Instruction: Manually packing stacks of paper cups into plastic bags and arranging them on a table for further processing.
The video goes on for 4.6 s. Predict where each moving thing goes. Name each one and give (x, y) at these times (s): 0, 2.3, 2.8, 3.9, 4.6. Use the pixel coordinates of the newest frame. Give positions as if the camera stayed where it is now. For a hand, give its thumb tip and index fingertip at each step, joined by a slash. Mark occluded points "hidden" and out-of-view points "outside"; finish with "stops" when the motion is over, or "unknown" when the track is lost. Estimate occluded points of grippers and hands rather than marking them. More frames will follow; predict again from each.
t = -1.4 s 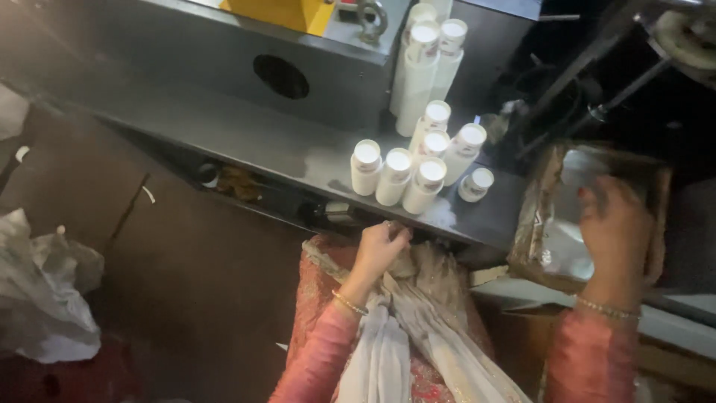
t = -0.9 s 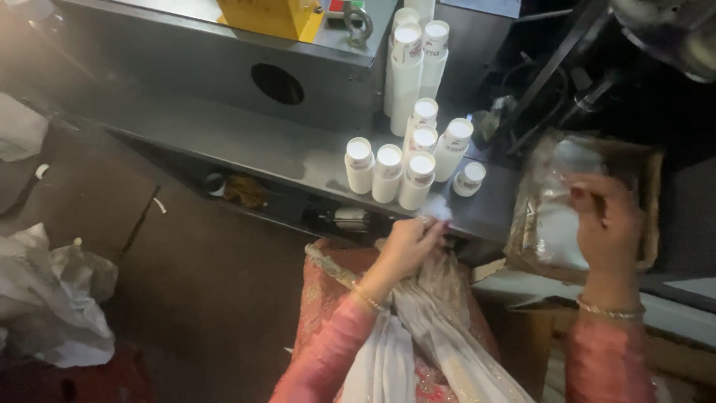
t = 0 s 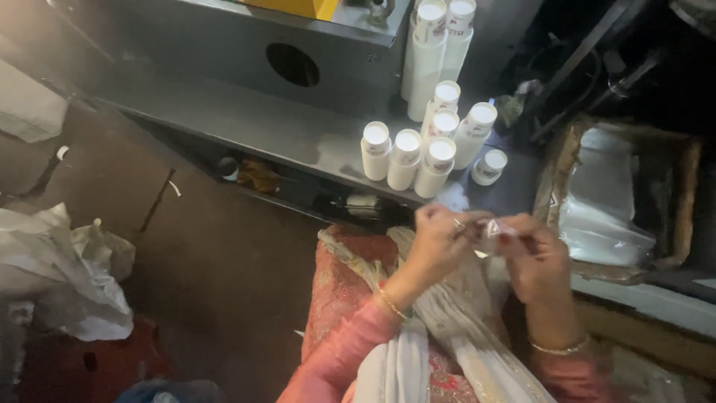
white paper cup stack: (434, 168) (552, 261) (685, 349) hidden hidden
white paper cup stack: (473, 135) (473, 135) (473, 135) (473, 135) (451, 173)
clear plastic bag: (488, 246) (536, 267) (668, 332) hidden hidden
clear plastic bag: hidden hidden (601, 195) (494, 226) (464, 291)
right hand: (502, 235)/(499, 234) (528, 231)/(535, 229) (655, 293)/(657, 288) (525, 207)/(517, 207) (459, 171)/(473, 151)

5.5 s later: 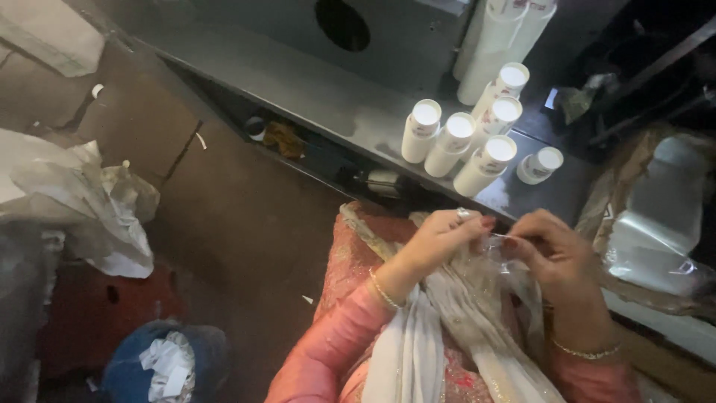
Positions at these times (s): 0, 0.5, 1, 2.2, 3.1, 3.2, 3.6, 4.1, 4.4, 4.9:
white paper cup stack: (484, 167) (484, 167) (476, 234) hidden hidden hidden hidden hidden hidden hidden
white paper cup stack: (496, 122) (496, 122) (496, 122) (496, 122) (496, 122) (496, 122) (481, 154) (455, 161) stops
clear plastic bag: (503, 274) (540, 186) (474, 246) hidden hidden hidden hidden hidden hidden hidden
clear plastic bag: hidden hidden hidden (650, 223) (492, 252) (478, 249) (469, 278) (496, 265) (490, 271) (532, 179)
left hand: (487, 229)/(484, 242) (488, 166)/(495, 164) (455, 202)/(457, 197) (499, 232)/(500, 230) (498, 201)/(495, 207) (478, 196)/(470, 208) (463, 237)/(461, 234) (484, 228)/(489, 208) (478, 221)/(488, 229) (478, 154)/(486, 150)
right hand: (513, 233)/(511, 238) (541, 142)/(541, 140) (488, 192)/(490, 186) (672, 199)/(678, 197) (532, 243)/(523, 241) (517, 216)/(507, 214) (492, 146)/(509, 131) (500, 235)/(498, 223) (504, 230)/(504, 231) (524, 127)/(528, 128)

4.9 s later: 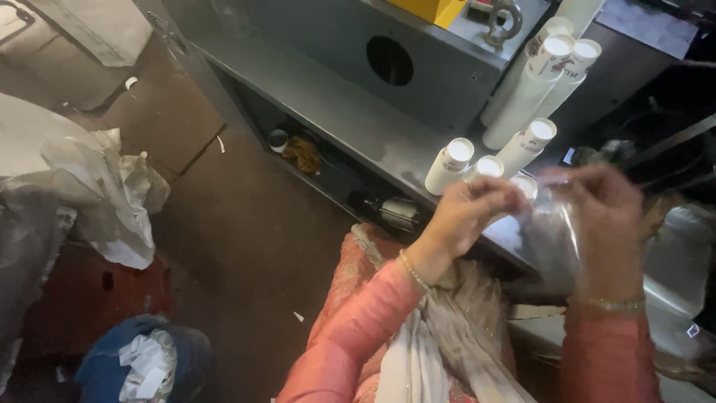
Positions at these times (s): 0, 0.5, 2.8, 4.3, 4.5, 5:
white paper cup stack: (519, 193) (492, 256) hidden hidden hidden hidden
white paper cup stack: hidden hidden outside (590, 286) (595, 262) (585, 220)
white paper cup stack: hidden hidden hidden (470, 332) (467, 323) (423, 323)
clear plastic bag: (548, 229) (489, 268) hidden hidden hidden hidden
left hand: (506, 197)/(514, 195) (472, 227)/(474, 224) (542, 206)/(533, 205) (482, 322)/(485, 325) (466, 317)/(478, 313) (408, 368)/(422, 342)
right hand: (551, 180)/(554, 181) (508, 219)/(512, 209) outside (546, 317)/(541, 277) (578, 235)/(587, 203) (463, 26)/(470, 13)

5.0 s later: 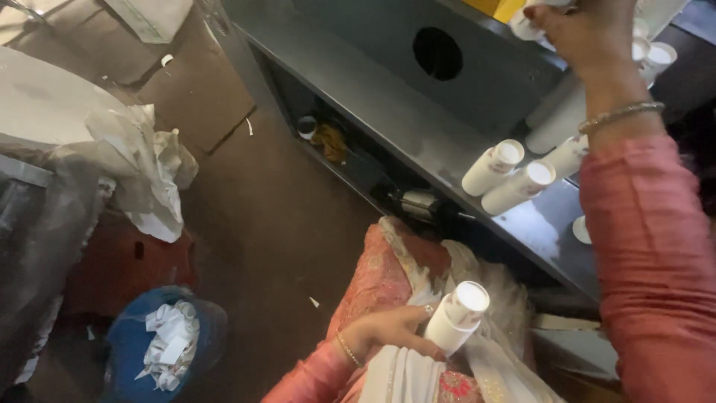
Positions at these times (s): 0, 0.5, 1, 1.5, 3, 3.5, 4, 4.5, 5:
white paper cup stack: (657, 227) (642, 183) (609, 213) (606, 195) (564, 209) (556, 207) (567, 204) stops
white paper cup stack: (454, 319) (541, 234) (544, 226) (533, 212) (575, 166) stops
short paper cup stack: (582, 229) hidden hidden hidden hidden hidden (630, 201) (640, 198) (640, 198)
clear plastic bag: hidden hidden hidden hidden hidden hidden hidden (682, 287) (603, 304)
left hand: (438, 363)/(451, 338) (524, 268)/(528, 229) (536, 252)/(541, 229) (531, 222)/(521, 231) (531, 224)/(522, 228) (537, 222)/(527, 239) (533, 236)/(523, 242) (520, 245)/(509, 253) (586, 269)/(590, 262)
right hand: (531, 10)/outside (672, 196)/(671, 155) (578, 245)/(594, 199) (561, 220)/(578, 201) (540, 237)/(559, 214) (558, 217)/(585, 198) (611, 205)/(644, 205) (692, 268)/(700, 277) (639, 286)/(638, 288)

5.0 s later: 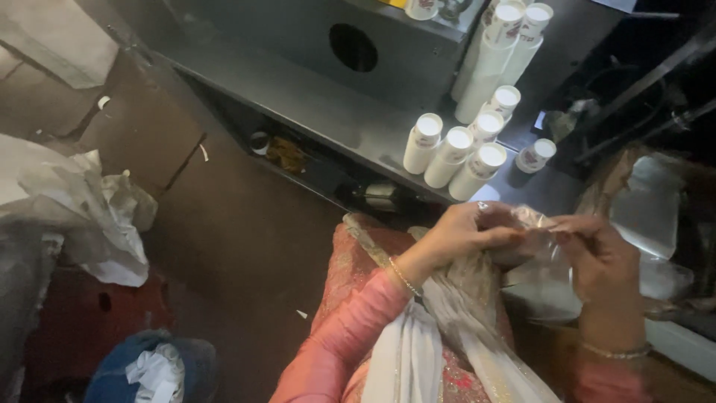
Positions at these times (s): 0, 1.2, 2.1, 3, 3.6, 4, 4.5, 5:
white paper cup stack: (477, 172) (477, 172) (483, 282) hidden hidden hidden hidden hidden
white paper cup stack: (482, 130) (482, 130) (482, 130) (482, 130) (482, 130) (482, 130) (473, 170) (479, 175)
clear plastic bag: (535, 257) (492, 258) (479, 271) hidden hidden hidden hidden hidden
clear plastic bag: hidden hidden hidden (620, 234) (587, 236) (480, 262) (453, 284) (483, 279)
left hand: (512, 229)/(516, 222) (489, 237)/(493, 229) (480, 199)/(484, 191) (475, 225)/(475, 228) (488, 215)/(496, 216) (472, 201)/(469, 211) (453, 236)/(453, 239) (480, 236)/(496, 218)
right hand: (561, 234)/(561, 236) (502, 211)/(503, 212) (486, 223)/(487, 216) (660, 247)/(653, 248) (617, 220)/(622, 226) (518, 259)/(512, 253) (489, 164)/(499, 144) (488, 254)/(485, 241)

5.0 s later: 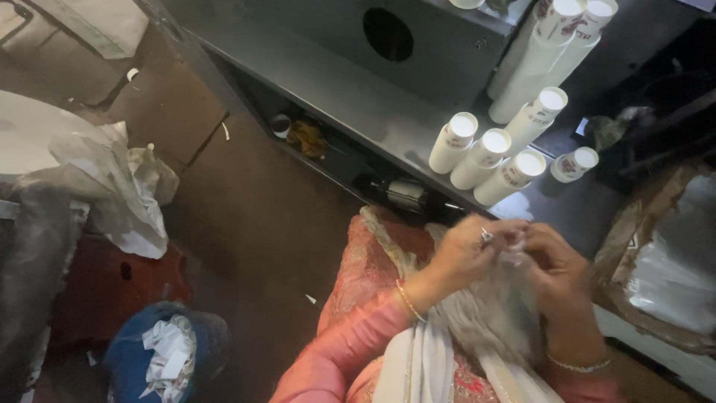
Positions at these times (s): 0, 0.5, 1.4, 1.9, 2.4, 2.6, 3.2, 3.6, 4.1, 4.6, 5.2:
white paper cup stack: (535, 120) (535, 120) (535, 120) (535, 120) (535, 120) (535, 120) (535, 120) (535, 120) (535, 120) (538, 129) (516, 184)
white paper cup stack: (509, 178) (509, 178) (495, 246) hidden hidden hidden hidden hidden hidden hidden hidden
clear plastic bag: (503, 285) (511, 300) (493, 251) hidden hidden hidden hidden hidden hidden hidden hidden
clear plastic bag: hidden hidden hidden hidden hidden hidden (674, 228) (551, 287) (516, 266) (488, 298) (504, 280)
left hand: (504, 241)/(522, 223) (515, 257)/(506, 258) (491, 213)/(489, 209) (527, 218)/(527, 210) (549, 262)/(554, 249) (528, 236)/(528, 237) (514, 234)/(518, 232) (546, 240)/(552, 222) (485, 220)/(507, 205) (503, 245)/(491, 248) (504, 254)/(512, 241)
right hand: (510, 260)/(509, 246) (517, 237)/(519, 238) (522, 211)/(522, 201) unknown

